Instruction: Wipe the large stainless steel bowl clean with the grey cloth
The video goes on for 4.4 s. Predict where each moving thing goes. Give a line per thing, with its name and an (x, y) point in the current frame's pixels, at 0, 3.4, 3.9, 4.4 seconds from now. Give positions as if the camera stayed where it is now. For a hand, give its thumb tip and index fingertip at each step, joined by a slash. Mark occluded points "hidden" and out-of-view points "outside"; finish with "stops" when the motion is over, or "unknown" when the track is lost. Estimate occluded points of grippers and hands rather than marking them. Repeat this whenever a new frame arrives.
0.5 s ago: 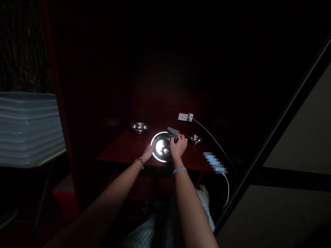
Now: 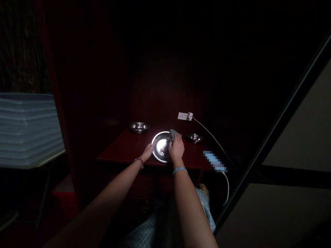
large stainless steel bowl: (164, 147) (161, 138) (163, 138) (163, 141)
grey cloth: (174, 135) (170, 145) (171, 147) (177, 144)
left hand: (157, 139)/(160, 142) (155, 141)/(152, 136) unknown
right hand: (172, 141)/(175, 133) (173, 141)/(170, 143) (170, 143)/(171, 143) (175, 142)/(176, 141)

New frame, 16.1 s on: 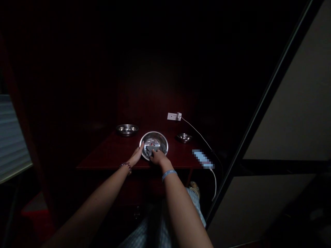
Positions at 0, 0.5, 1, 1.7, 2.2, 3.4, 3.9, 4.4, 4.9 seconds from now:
grey cloth: (151, 150) (156, 143) (150, 155) (158, 141) (157, 140) (148, 146) (161, 141) (156, 149) (148, 148)
right hand: (150, 156)/(152, 149) (150, 149)/(155, 141) (149, 146)/(150, 150) (151, 154)/(155, 142) (150, 151)/(151, 141) (146, 154)/(142, 147) (157, 148)/(157, 143) (151, 151)/(153, 151) (140, 155)/(144, 149)

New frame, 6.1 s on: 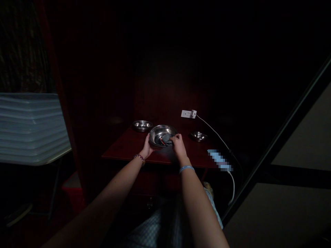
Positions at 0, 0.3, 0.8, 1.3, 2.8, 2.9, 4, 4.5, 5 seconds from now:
grey cloth: (167, 139) (170, 140) (167, 141) (173, 137) (176, 138) (178, 137) (174, 142) (176, 144) (178, 145)
left hand: (150, 134)/(159, 135) (154, 140)/(157, 141) (152, 137)/(155, 137) (151, 136)/(156, 136) (151, 136)/(156, 135) (151, 135)/(156, 135) (153, 136)/(157, 135) (155, 135)/(159, 133) (159, 138)/(161, 137)
right hand: (173, 142)/(167, 139) (177, 147)/(170, 144) (174, 146)/(168, 144) (176, 144)/(176, 139) (178, 145)/(178, 136) stops

